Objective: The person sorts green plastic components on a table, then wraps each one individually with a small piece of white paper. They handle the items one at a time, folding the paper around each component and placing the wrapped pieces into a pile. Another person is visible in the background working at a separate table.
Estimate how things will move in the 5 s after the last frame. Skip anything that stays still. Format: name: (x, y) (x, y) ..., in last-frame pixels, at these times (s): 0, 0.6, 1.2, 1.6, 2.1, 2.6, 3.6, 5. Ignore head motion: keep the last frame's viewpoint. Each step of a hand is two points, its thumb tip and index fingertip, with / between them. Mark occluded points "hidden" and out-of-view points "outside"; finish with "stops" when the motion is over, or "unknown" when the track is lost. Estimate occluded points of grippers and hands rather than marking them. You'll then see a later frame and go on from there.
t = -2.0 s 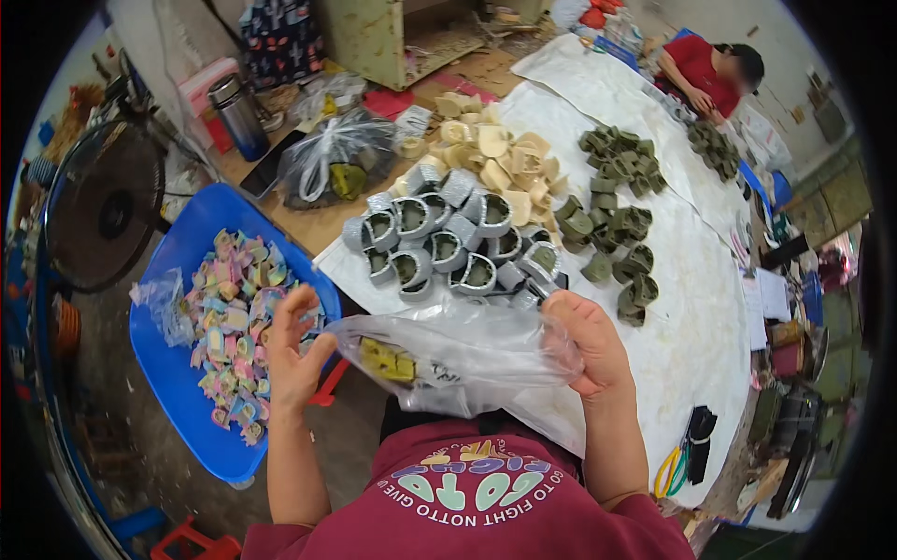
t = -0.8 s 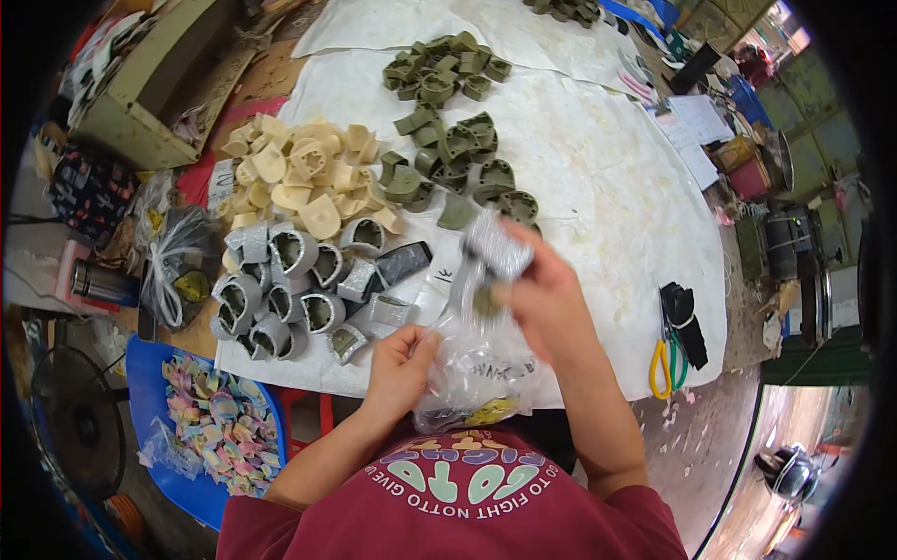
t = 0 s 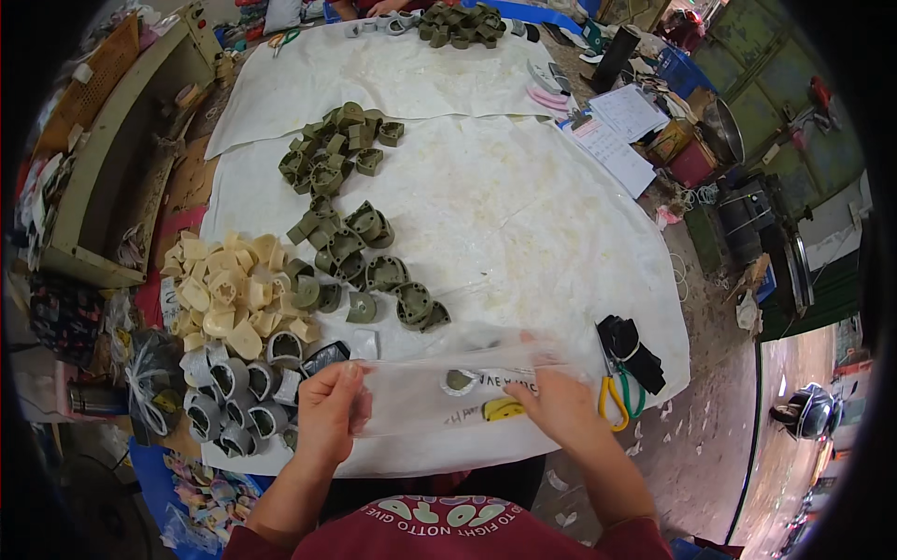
clear plastic bag with yellow tag: (455, 399) (353, 555) (318, 550) (310, 536) (295, 546) (308, 545) (293, 532) (278, 549)
silver-wrapped green heel piece: (460, 379) (322, 557) hidden hidden hidden hidden hidden hidden
silver-wrapped green heel piece: (289, 388) (289, 388) (283, 387) (295, 364) (309, 505) hidden hidden hidden
left hand: (353, 366)/(374, 373) (290, 548)/(296, 528) (278, 552)/(278, 524) (263, 542)/(258, 514) outside/(228, 509) outside/(234, 520) (263, 553)/(253, 536) outside/(230, 531)
right hand: (516, 390)/(533, 341) (413, 536)/(408, 507) (300, 399)/(289, 366) (298, 374)/(293, 337) (310, 522)/(307, 498) (304, 450)/(314, 409) (273, 420)/(235, 382) (241, 463)/(202, 422)

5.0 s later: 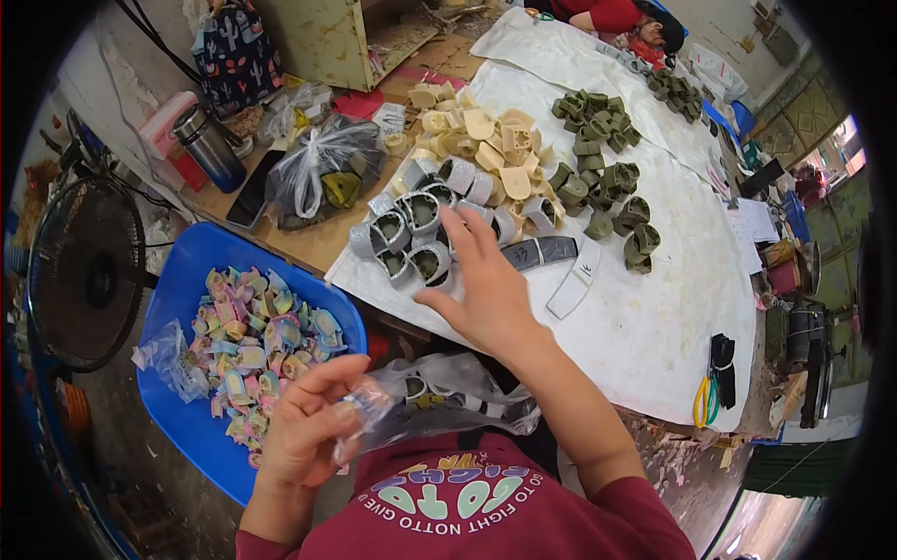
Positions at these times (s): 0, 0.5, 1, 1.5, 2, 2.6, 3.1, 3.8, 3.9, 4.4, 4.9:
clear plastic bag with yellow tag: (437, 402) (432, 398) (422, 389) (448, 384) (428, 379) (442, 381) (429, 389) (449, 379) (445, 380) (459, 385) (456, 378)
silver-wrapped green heel piece: (430, 262) (437, 233) hidden hidden hidden hidden hidden hidden hidden hidden hidden
silver-wrapped green heel piece: (485, 257) (485, 257) (485, 257) (485, 257) (485, 257) (485, 257) (485, 257) (517, 232) (518, 274) hidden hidden
silver-wrapped green heel piece: hidden hidden (439, 200) (439, 200) (439, 200) (439, 200) (439, 200) (439, 200) (439, 200) (439, 200) (467, 190)
left hand: (350, 408)/(357, 357) (334, 405)/(343, 337) (351, 421)/(362, 343) (367, 415)/(381, 341) (348, 393)/(360, 311) (358, 405)/(368, 327) (353, 399)/(363, 327) (355, 394)/(372, 322) (350, 394)/(367, 323) (362, 395)/(380, 329) (354, 394)/(383, 326)
right hand: (430, 287)/(450, 211) (432, 223)/(442, 177) (420, 387)/(423, 357) (468, 201)/(449, 160) (451, 408)/(422, 355) (467, 253)/(457, 215) (450, 406)/(443, 373) (506, 258)/(520, 216) (511, 300)/(504, 251) (520, 232)/(538, 196) (469, 214)/(468, 166)

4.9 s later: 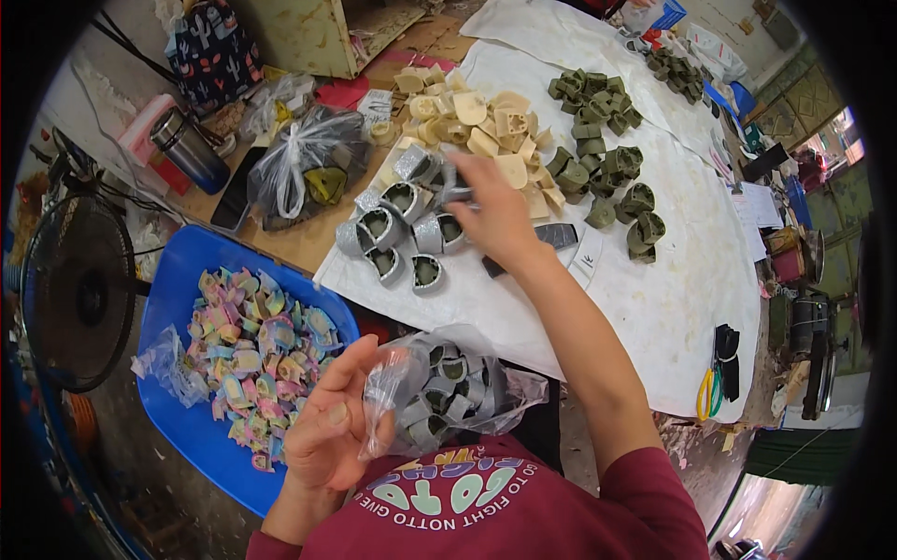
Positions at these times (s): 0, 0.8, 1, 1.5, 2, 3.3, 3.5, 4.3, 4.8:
clear plastic bag with yellow tag: (446, 389) (438, 395) (436, 398) (426, 397) (451, 399) (437, 396) stops
silver-wrapped green heel piece: (426, 272) (448, 350) (454, 370) (468, 419) hidden hidden hidden hidden hidden
silver-wrapped green heel piece: (447, 231) (438, 320) (435, 343) (430, 396) hidden hidden hidden hidden hidden
left hand: (341, 413)/(367, 336) (338, 419)/(372, 345) (334, 417)/(369, 343) (322, 403)/(360, 331) (346, 420)/(384, 349) (341, 413)/(382, 350) (340, 415)/(381, 351) (327, 408)/(370, 340) (324, 405)/(363, 335)
right hand: (456, 206)/(453, 155) (412, 275)/(427, 202) (422, 261)/(425, 222) (459, 399)/(436, 363) (389, 245)/(364, 207) (364, 273)/(348, 244) (365, 272)/(344, 248) (431, 347)/(442, 325) (449, 261)/(464, 212)

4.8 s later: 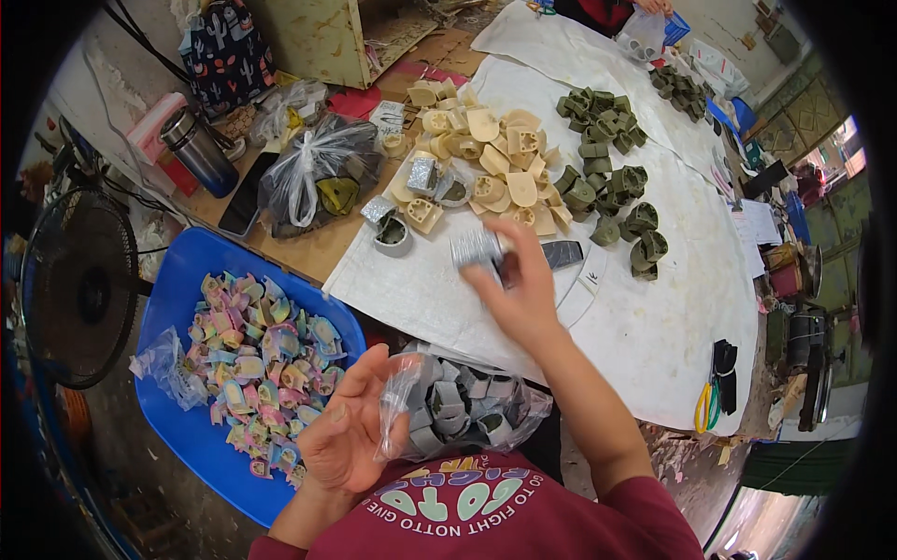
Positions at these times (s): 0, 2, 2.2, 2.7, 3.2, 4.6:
clear plastic bag with yellow tag: (460, 407) (446, 414) (468, 401) (456, 401) (453, 405) (511, 444)
silver-wrapped green heel piece: (391, 234) (391, 234) (414, 254) (473, 307) hidden hidden
left hand: (343, 412)/(383, 344) (332, 389)/(374, 333) (338, 401)/(385, 341) (324, 380)/(364, 326) (368, 417)/(377, 372) (488, 427)/(482, 436)
right hand: (470, 275)/(487, 227) (443, 386)/(424, 348) (379, 249)/(382, 203) (465, 330)/(463, 271) (511, 433)/(515, 389) (491, 424)/(468, 401)

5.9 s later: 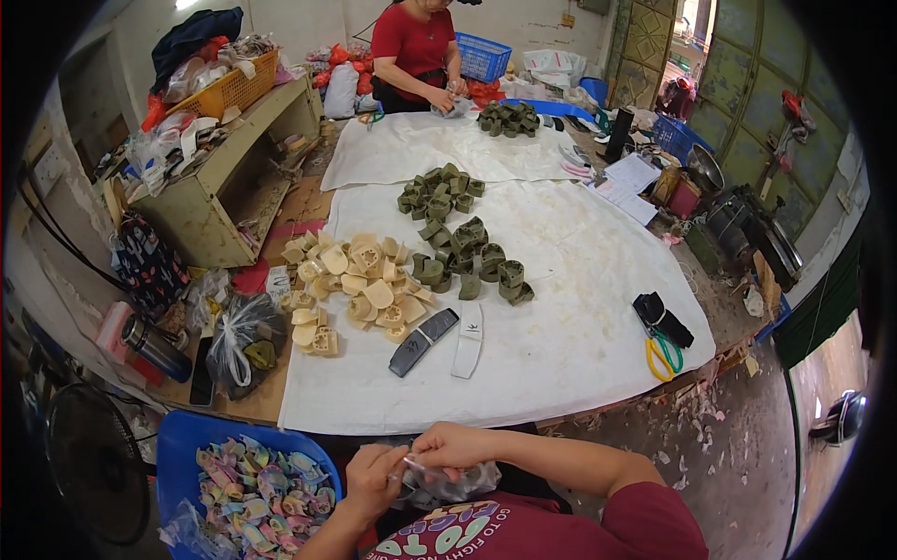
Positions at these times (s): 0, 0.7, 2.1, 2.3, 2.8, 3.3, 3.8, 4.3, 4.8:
clear plastic bag with yellow tag: (446, 480) (422, 465) (435, 471) (435, 470) (432, 475) (431, 475) (421, 471) (431, 469) (430, 468)
left hand: (402, 462)/(405, 451) (415, 488)/(424, 505) (446, 450)/(448, 452) (445, 450)/(447, 451) (438, 453)/(444, 449) (435, 459)/(440, 449) (432, 463)/(434, 450) (426, 455)/(420, 449) (424, 485)/(418, 479)
right hand: (422, 466)/(424, 468) (449, 462)/(465, 476) (450, 441)/(437, 434) (446, 441)/(435, 434) (467, 416)/(467, 425) (456, 465)/(444, 448) (442, 462)/(434, 431) (438, 453)/(420, 423) (452, 445)/(433, 419)

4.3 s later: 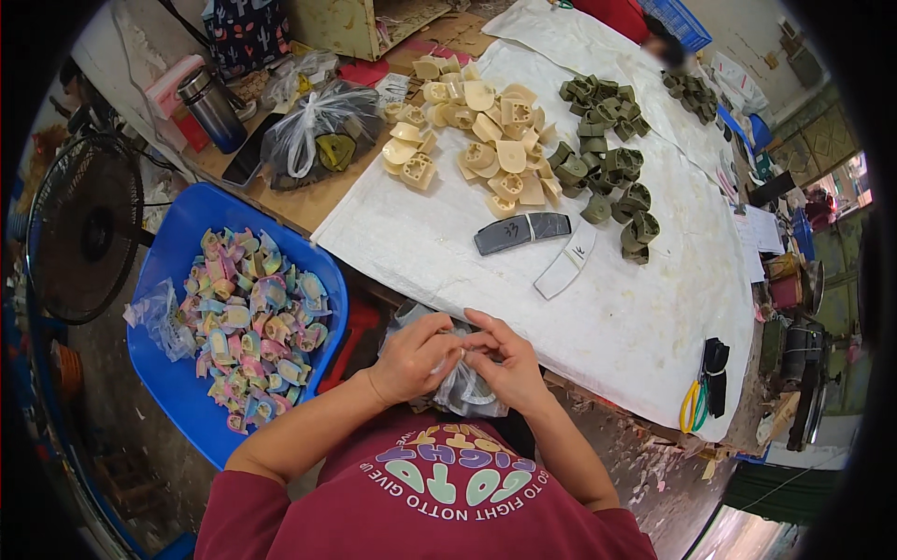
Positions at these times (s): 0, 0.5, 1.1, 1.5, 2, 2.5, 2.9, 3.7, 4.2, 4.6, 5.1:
clear plastic bag with yellow tag: (451, 371) (447, 368) (437, 367) (211, 359) (171, 341) (156, 348) (156, 348) (156, 348) hidden hidden hidden
knotted plastic bag of dark parts: (321, 134) (321, 134) (321, 134) (321, 134) (321, 134) (358, 122) (365, 122) (187, 393) (223, 398) hidden hidden
bundle of black strips: (715, 375) (715, 375) (715, 375) (715, 375) (715, 375) (715, 375) (715, 375) (715, 375) (715, 375) (709, 366) (732, 391)
left hand: (455, 353)/(456, 345) (432, 383)/(432, 374) (430, 372)/(429, 361) (188, 374)/(182, 372) (168, 335)/(155, 337) (336, 111)/(336, 99) (345, 105)/(343, 95) (163, 397)/(163, 395) (167, 316)/(154, 298) (523, 260)/(545, 222) (543, 288)/(557, 254)
right hand: (467, 357)/(469, 314) (482, 355)/(482, 317) (540, 345)/(544, 321) (522, 327)/(521, 307) (490, 319)/(488, 305) (499, 302)/(495, 293) (502, 299)/(497, 288) (480, 312)/(472, 301) (654, 340)/(659, 328) (704, 387)/(726, 376) (696, 394)/(723, 382)

